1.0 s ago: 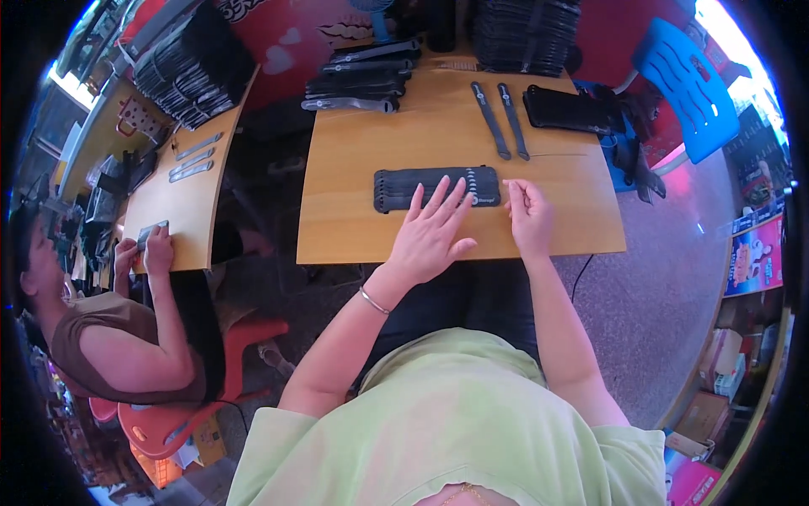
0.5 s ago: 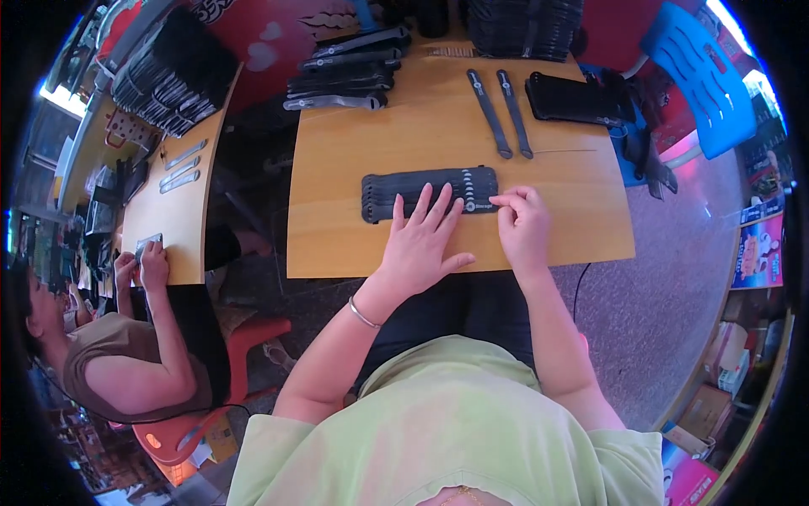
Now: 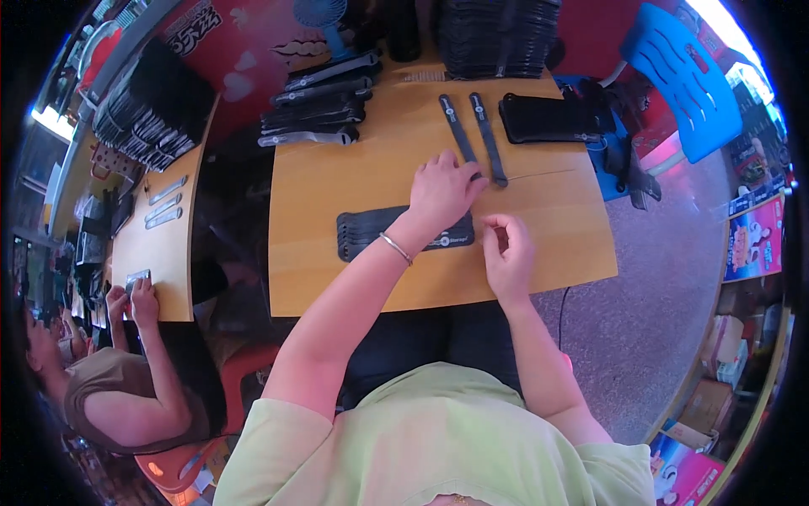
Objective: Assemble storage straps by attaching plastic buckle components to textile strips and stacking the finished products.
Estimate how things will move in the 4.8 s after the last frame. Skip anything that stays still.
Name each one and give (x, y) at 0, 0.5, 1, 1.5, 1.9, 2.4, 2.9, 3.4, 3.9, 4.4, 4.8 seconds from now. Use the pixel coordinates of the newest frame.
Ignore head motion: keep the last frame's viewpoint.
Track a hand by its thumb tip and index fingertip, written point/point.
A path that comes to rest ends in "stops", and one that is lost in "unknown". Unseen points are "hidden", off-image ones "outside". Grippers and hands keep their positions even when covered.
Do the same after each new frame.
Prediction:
gray textile strap with white logo: (460, 134) (428, 136) (437, 148) (428, 248) (410, 254) stops
left hand: (480, 182)/(477, 165) (420, 168)/(409, 152) (424, 172)/(421, 163) (381, 272)/(382, 261) (355, 272)/(357, 262) (345, 261)/(346, 256) (346, 257)/(344, 254) stops
right hand: (493, 225)/(492, 219) (489, 227)/(488, 220) (477, 230)/(483, 208) (483, 220)/(478, 219) (482, 237)/(477, 227) (481, 242)/(482, 233) (475, 242)/(480, 230) stops

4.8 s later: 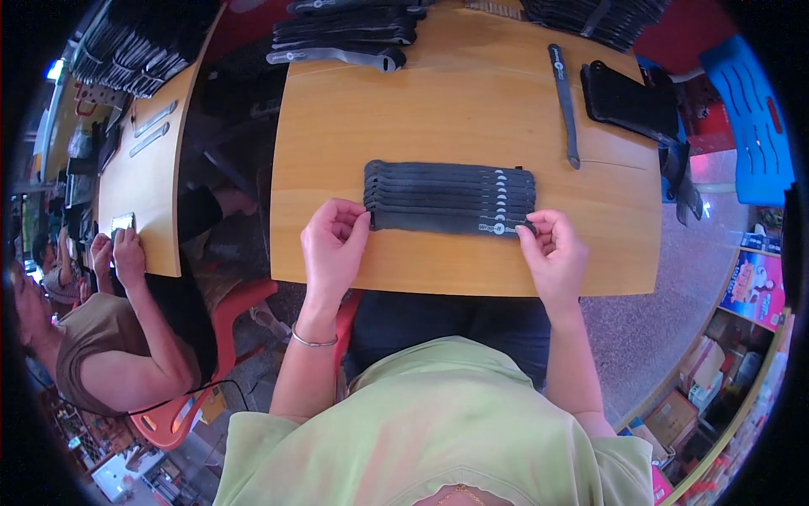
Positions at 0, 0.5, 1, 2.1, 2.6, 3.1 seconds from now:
right hand: (523, 225)/(535, 215) (522, 224)/(535, 216) (523, 221)/(536, 215) (524, 221)/(535, 218) (524, 220)/(538, 214) (560, 194)/(564, 185)

